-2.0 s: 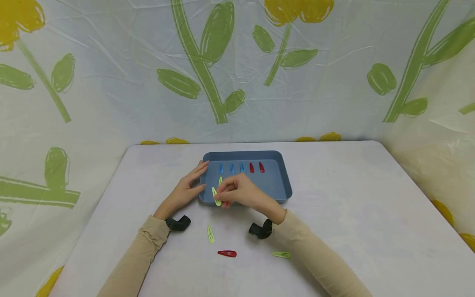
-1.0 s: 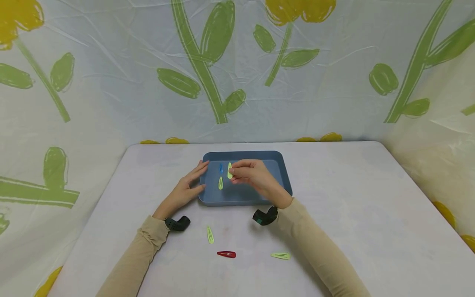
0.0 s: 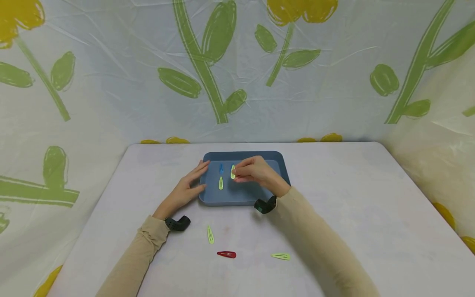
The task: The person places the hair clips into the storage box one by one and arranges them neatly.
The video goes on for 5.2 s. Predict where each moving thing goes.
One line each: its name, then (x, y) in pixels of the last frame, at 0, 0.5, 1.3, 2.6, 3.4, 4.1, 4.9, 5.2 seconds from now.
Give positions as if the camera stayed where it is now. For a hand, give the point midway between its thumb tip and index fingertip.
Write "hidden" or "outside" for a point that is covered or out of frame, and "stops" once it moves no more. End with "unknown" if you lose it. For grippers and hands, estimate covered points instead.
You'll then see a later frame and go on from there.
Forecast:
lime green hair clip: (233, 172) (232, 175) (232, 181) stops
right hand: (233, 172) (232, 175) (233, 180) (233, 185) (230, 175) (224, 189) (211, 211) (209, 221)

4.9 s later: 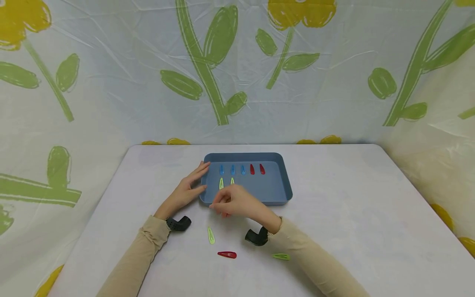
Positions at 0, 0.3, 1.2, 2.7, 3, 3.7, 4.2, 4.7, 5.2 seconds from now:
lime green hair clip: (211, 236) (211, 236) (211, 237) (213, 235) (213, 235) (212, 230) (215, 220) (220, 207) (229, 191)
right hand: (212, 210) (210, 221) (210, 235) (212, 237) (212, 238) (212, 231) (214, 221) (220, 210) (229, 194)

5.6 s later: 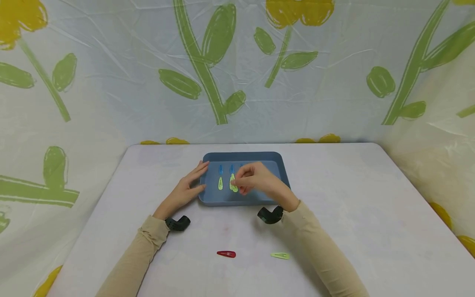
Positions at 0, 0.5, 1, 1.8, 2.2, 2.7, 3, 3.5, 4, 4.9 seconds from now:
lime green hair clip: (234, 183) (243, 174) (247, 172) (243, 182) stops
right hand: (235, 185) (244, 176) (247, 173) (243, 180) (243, 183) (242, 183) (243, 183) (243, 182) (242, 181) (242, 177)

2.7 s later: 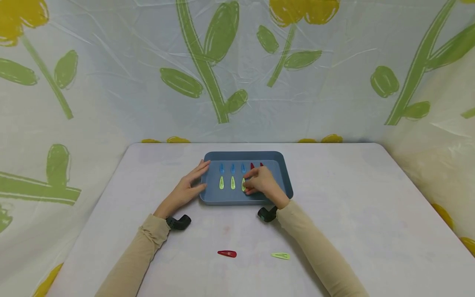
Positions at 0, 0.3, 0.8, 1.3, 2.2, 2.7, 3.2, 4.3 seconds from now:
right hand: (243, 182) (245, 182) (244, 181) (244, 181) (243, 177) (232, 184) (218, 211) (228, 250)

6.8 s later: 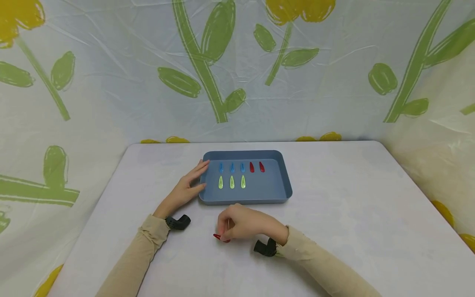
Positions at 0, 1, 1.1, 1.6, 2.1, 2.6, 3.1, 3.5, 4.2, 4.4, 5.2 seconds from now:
red hair clip: (221, 238) (227, 212) (229, 208) (236, 187) (247, 172) (253, 173) (255, 179) stops
right hand: (223, 240) (230, 213) (231, 210) (238, 188) (248, 172) (255, 173) (256, 179) (255, 181) stops

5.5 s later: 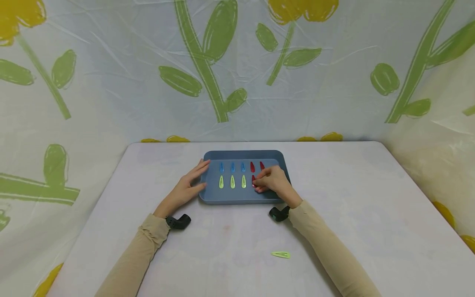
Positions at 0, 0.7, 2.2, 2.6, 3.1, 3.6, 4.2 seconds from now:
lime green hair clip: (281, 254) (281, 254) (281, 254) (280, 255) (280, 254) (278, 254) (274, 233)
right hand: (256, 182) (258, 179) (277, 231) (283, 254) (283, 257) (283, 256) (279, 236)

